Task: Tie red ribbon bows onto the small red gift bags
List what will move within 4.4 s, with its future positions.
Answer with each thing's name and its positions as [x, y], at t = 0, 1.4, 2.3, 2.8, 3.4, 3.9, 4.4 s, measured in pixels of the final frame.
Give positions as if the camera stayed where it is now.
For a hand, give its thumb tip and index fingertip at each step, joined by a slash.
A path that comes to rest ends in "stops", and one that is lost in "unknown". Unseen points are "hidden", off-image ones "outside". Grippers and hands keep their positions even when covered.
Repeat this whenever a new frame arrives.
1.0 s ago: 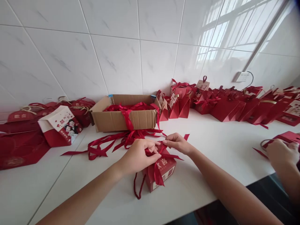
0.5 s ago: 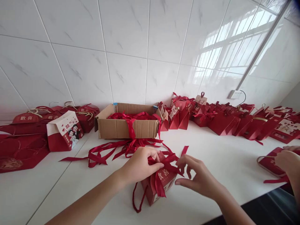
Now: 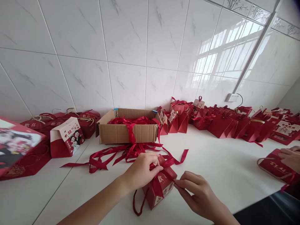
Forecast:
left hand: [161, 167]/[156, 173] [163, 164]/[155, 167] [162, 162]/[153, 164] [162, 165]/[155, 164] [162, 167]/[152, 165] [163, 156]/[156, 162] [156, 161]/[150, 164]
right hand: [179, 185]/[175, 188] [159, 196]/[154, 198] [178, 179]/[177, 163] [167, 163]/[166, 157] [170, 157]/[173, 158] [182, 145]/[175, 147] [174, 164]/[167, 153]

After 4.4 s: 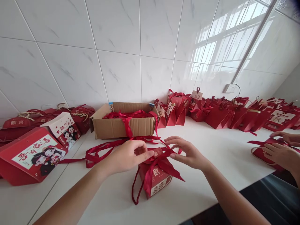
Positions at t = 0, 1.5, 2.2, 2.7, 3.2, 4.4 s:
small red gift box with ribbon bow and cream label: [156, 175] [158, 174] [158, 177] [158, 177] [158, 178] [200, 118]
left hand: [153, 154]/[146, 157] [143, 150]/[134, 160] [140, 179]/[138, 191] [137, 183]/[138, 194] [136, 185]/[136, 196] [130, 174]/[128, 170]
right hand: [171, 156]/[164, 146] [172, 158]/[159, 152] [165, 163]/[153, 166] [162, 165]/[153, 168] [162, 167]/[153, 169] [203, 143]/[202, 137]

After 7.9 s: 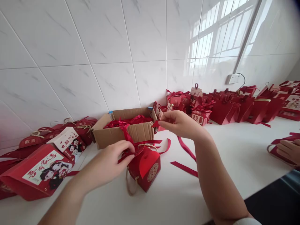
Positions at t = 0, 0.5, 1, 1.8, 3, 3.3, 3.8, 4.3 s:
small red gift box with gold rope handles: [145, 167] [142, 170] [141, 170] [139, 172] [141, 168] stops
red satin ribbon: [184, 146] [169, 160] [160, 168] [157, 170] [170, 127] [149, 151] [149, 161] [148, 161]
left hand: [131, 154]/[132, 155] [140, 149]/[142, 153] [138, 164]/[144, 158] [141, 156]/[140, 161] unknown
right hand: [161, 124]/[169, 129] [154, 137]/[159, 140] [153, 153]/[157, 158] [153, 155]/[159, 153] [187, 99]/[187, 107] [144, 138]/[152, 140] [144, 152]/[149, 148] [144, 152]/[148, 150]

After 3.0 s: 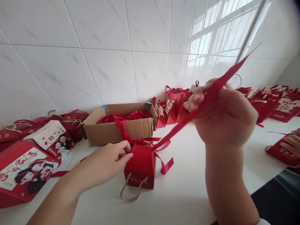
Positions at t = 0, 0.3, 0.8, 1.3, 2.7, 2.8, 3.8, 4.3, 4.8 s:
red satin ribbon: [183, 123] [152, 151] [149, 162] [148, 161] [135, 151] [132, 151] [140, 151] stops
right hand: [207, 89]/[209, 98] [145, 136]/[155, 138] [144, 152]/[149, 147] [143, 151]/[148, 149] [135, 150]/[140, 154] [138, 146]/[142, 149] [153, 152]/[154, 151] [160, 141]/[161, 142] [171, 137]/[170, 140]

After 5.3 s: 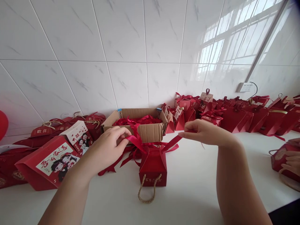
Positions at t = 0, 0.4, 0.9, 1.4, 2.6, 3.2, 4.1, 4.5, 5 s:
small red gift box with gold rope handles: [153, 167] [153, 167] [153, 167] [153, 167] [153, 167] [156, 171] [163, 170] [156, 172] [153, 173]
red satin ribbon: [155, 149] [154, 148] [153, 148] [150, 148] [149, 149] [153, 147] [162, 147] [156, 147] [155, 120]
left hand: [129, 137]/[130, 139] [131, 129]/[128, 139] [133, 125]/[127, 136] [138, 119]/[124, 136] [136, 115]/[143, 114] [137, 119]/[137, 112] [141, 112]/[131, 95] [133, 110]/[133, 107] [154, 119]/[141, 103]
right hand: [179, 134]/[192, 139] [182, 119]/[177, 127] [174, 120]/[177, 130] [174, 166]/[169, 156] unknown

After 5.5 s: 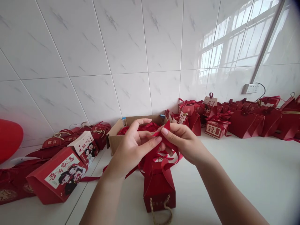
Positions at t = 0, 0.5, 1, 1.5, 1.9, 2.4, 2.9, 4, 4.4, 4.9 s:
small red gift box with gold rope handles: [159, 187] [159, 187] [159, 187] [160, 187] [163, 192] [162, 192] [162, 190] [161, 188] [161, 191] [162, 198]
red satin ribbon: [162, 139] [155, 145] [158, 139] [159, 171] [160, 169] [158, 172] [160, 173] [160, 175] [162, 175] [161, 170]
left hand: [162, 136]/[153, 122] [152, 130]/[154, 125] [142, 131]/[125, 103] [104, 176]/[112, 161] [147, 173]/[146, 163] [153, 175]/[152, 165] [155, 177]/[145, 171] [152, 178]/[143, 182] [151, 179]/[145, 174] [164, 166]/[158, 164]
right hand: [163, 131]/[161, 143] [167, 140]/[153, 144] [182, 134]/[179, 144] [208, 168]/[211, 174] [163, 194]/[155, 162] [163, 186]/[152, 169] [169, 176]/[177, 176] [174, 172]/[184, 174] [177, 173]/[173, 171] [162, 172]/[165, 165]

